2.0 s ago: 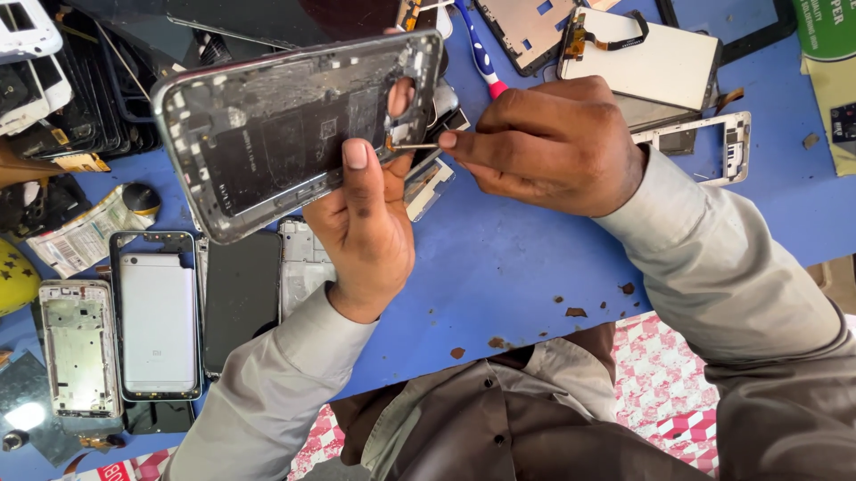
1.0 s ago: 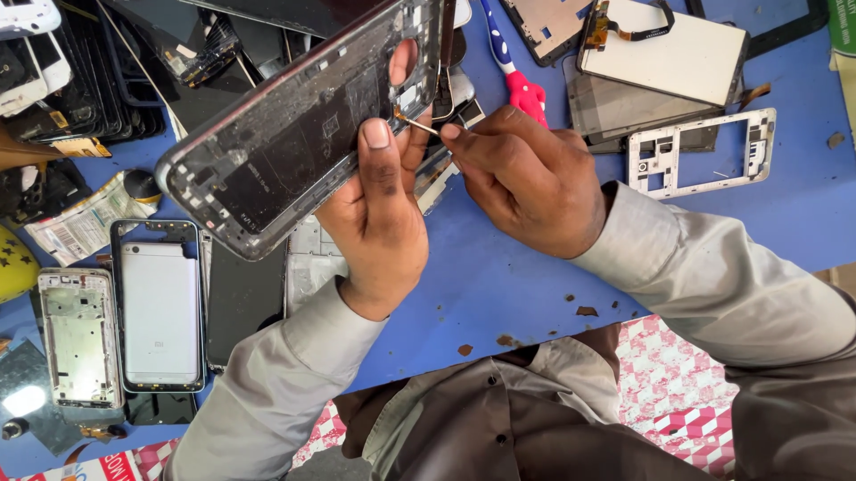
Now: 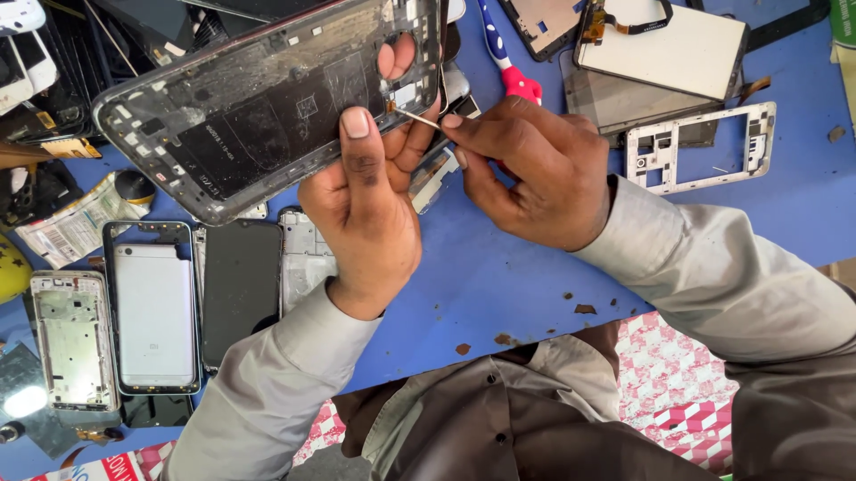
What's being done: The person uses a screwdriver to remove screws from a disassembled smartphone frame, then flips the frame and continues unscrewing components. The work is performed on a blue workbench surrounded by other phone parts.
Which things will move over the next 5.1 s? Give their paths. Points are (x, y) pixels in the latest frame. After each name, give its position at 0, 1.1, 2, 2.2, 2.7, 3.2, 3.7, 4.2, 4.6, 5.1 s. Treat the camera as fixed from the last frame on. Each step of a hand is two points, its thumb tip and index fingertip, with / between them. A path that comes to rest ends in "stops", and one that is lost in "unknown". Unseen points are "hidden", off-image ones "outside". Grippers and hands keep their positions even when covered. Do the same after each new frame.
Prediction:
dark gray smartphone back frame: (274, 107) (291, 114) (287, 114) (288, 113) (301, 116) (292, 117) (282, 113) (282, 113) (288, 128) (290, 106)
left hand: (353, 119)/(385, 66) (358, 121)/(391, 74) (358, 119)/(396, 74) (361, 117)/(393, 75) (368, 123)/(391, 79) (361, 120)/(394, 84) (354, 119)/(389, 76) (355, 116)/(398, 77) (356, 124)/(371, 74) (351, 113)/(407, 74)
right hand: (462, 139)/(462, 126) (460, 151)/(450, 116) (478, 139)/(453, 115) (475, 141)/(457, 116) (475, 145)/(452, 119) (470, 155)/(446, 122) (474, 144)/(454, 120) (480, 146)/(457, 120) (469, 148)/(445, 119) (469, 147)/(452, 120)

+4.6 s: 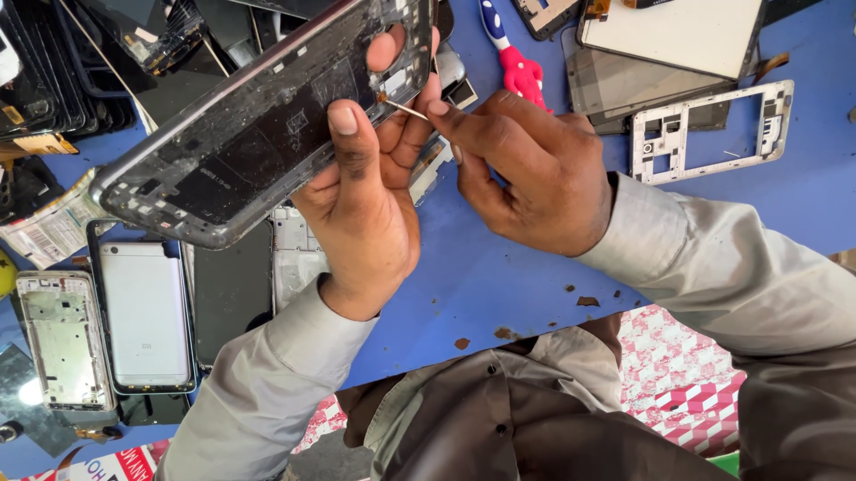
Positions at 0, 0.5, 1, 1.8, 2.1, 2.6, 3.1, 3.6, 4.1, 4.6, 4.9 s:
dark gray smartphone back frame: (274, 120) (275, 97) (258, 102) (284, 117) (284, 117) (281, 114) (279, 107) (276, 108) (281, 112) (285, 113) (293, 116)
left hand: (346, 116)/(362, 61) (340, 104)/(400, 61) (326, 110)/(382, 58) (357, 116)/(370, 63) (359, 120)/(371, 66) (354, 117)/(378, 64) (353, 113)/(384, 66) (346, 107)/(390, 63) (355, 115)/(374, 66) (357, 113)/(382, 68) (358, 118)/(383, 63)
right hand: (467, 138)/(442, 108) (468, 137)/(449, 110) (478, 138)/(451, 107) (473, 131)/(452, 110) (474, 137)/(453, 118) (467, 138)/(450, 116) (471, 137)/(457, 116) (477, 134)/(460, 115) (475, 132)/(460, 114) (469, 136)/(454, 115) (468, 139)/(453, 119)

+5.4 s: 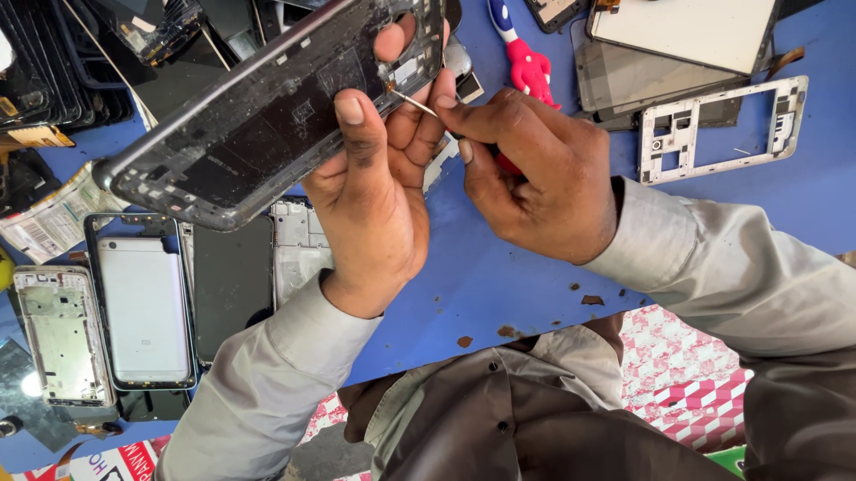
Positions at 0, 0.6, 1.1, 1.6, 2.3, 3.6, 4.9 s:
red and black screwdriver: (452, 126) (452, 126) (452, 131) (454, 128) (456, 125) (468, 109) (452, 126)
left hand: (350, 110)/(380, 62) (348, 110)/(372, 55) (355, 121)/(382, 61) (347, 111)/(401, 65) (345, 110)/(390, 51) (342, 106)/(403, 64) (353, 112)/(395, 62)
right hand: (470, 134)/(461, 115) (466, 132)/(465, 121) (467, 140)/(462, 120) (467, 136)/(456, 112) (471, 137)/(467, 122) (485, 117)/(470, 95) (455, 133)/(457, 119)

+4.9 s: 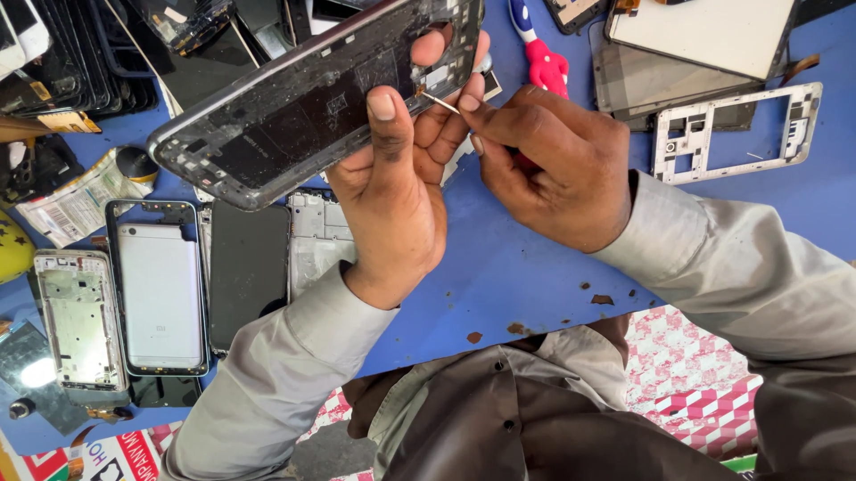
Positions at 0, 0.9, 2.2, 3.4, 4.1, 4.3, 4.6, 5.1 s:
dark gray smartphone back frame: (321, 96) (307, 87) (304, 91) (305, 88) (319, 95) (317, 93) (321, 83) (310, 91)
left hand: (382, 104)/(423, 58) (366, 99)/(427, 60) (365, 102)/(427, 63) (363, 100)/(430, 67) (386, 105)/(427, 63) (383, 103)/(436, 68) (379, 100)/(437, 65) (376, 104)/(428, 59)
right hand: (476, 129)/(481, 115) (482, 131)/(476, 109) (480, 132)/(485, 115) (482, 140)/(484, 122) (488, 135)/(499, 121) (483, 134)/(496, 125) (485, 135)/(494, 119) (488, 116)/(499, 115)

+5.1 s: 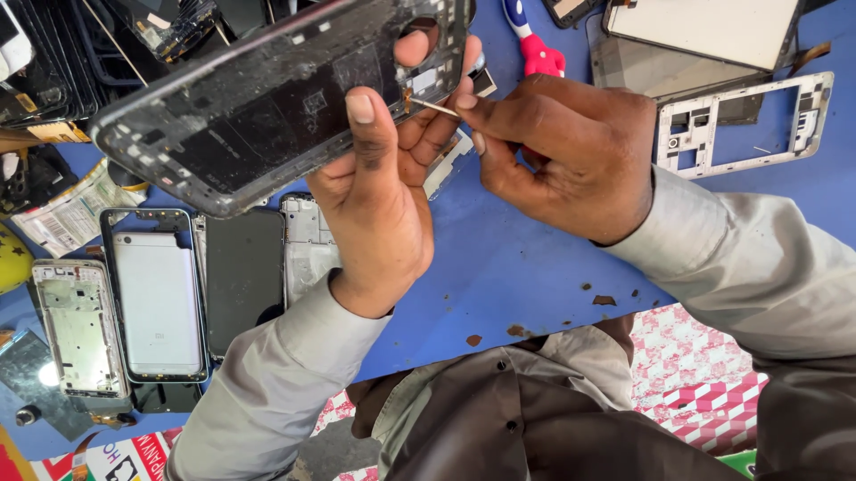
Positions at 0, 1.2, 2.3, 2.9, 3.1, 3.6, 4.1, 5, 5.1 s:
dark gray smartphone back frame: (286, 99) (289, 98) (295, 97) (303, 103) (301, 98) (301, 102) (311, 99) (295, 93) (296, 94)
left hand: (353, 110)/(409, 60) (355, 107)/(419, 71) (366, 103)/(417, 75) (368, 101)/(416, 76) (366, 103)/(416, 71) (366, 109)/(410, 68) (373, 99)/(411, 62) (359, 100)/(420, 66) (361, 99)/(419, 63)
right hand: (474, 117)/(484, 116) (480, 128)/(486, 119) (477, 126)/(482, 117) (461, 133)/(464, 116) (460, 132)/(462, 117) (473, 125)/(485, 117) (465, 123)/(469, 113) (471, 126)/(467, 109) (467, 128)/(464, 107)

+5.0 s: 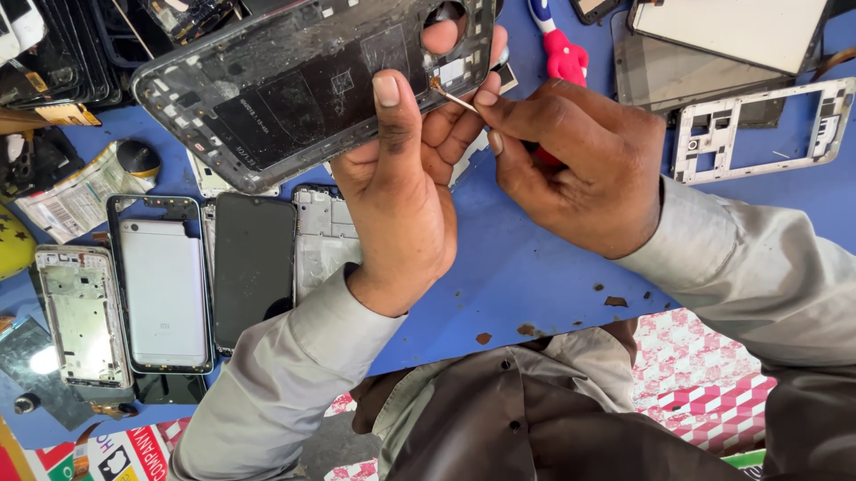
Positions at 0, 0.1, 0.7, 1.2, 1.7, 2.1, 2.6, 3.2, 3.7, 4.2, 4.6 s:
dark gray smartphone back frame: (318, 80) (319, 82) (329, 88) (317, 86) (327, 98) (331, 89) (361, 75) (537, 95) (525, 191) (442, 135) (495, 177)
red and black screwdriver: (492, 119) (492, 121) (489, 122) (489, 122) (491, 124) (493, 126) (625, 51) outside (606, 78) outside outside
left hand: (384, 90)/(446, 57) (387, 89)/(445, 54) (394, 92)/(433, 52) (385, 91)/(439, 56) (395, 98)/(444, 61) (389, 98)/(443, 68) (426, 102)/(474, 81) (332, 271)/(552, 66) (494, 216)/(577, 117) (384, 141)/(490, 66) (456, 236)/(552, 110)
right hand: (494, 121)/(494, 103) (491, 123)/(491, 101) (487, 120)/(497, 111) (491, 128)/(494, 109) (495, 131)/(501, 118) (488, 130)/(502, 121) (551, 96)/(600, 27) (678, 8)/outside (536, 118)/(586, 47) (634, 11)/outside outside

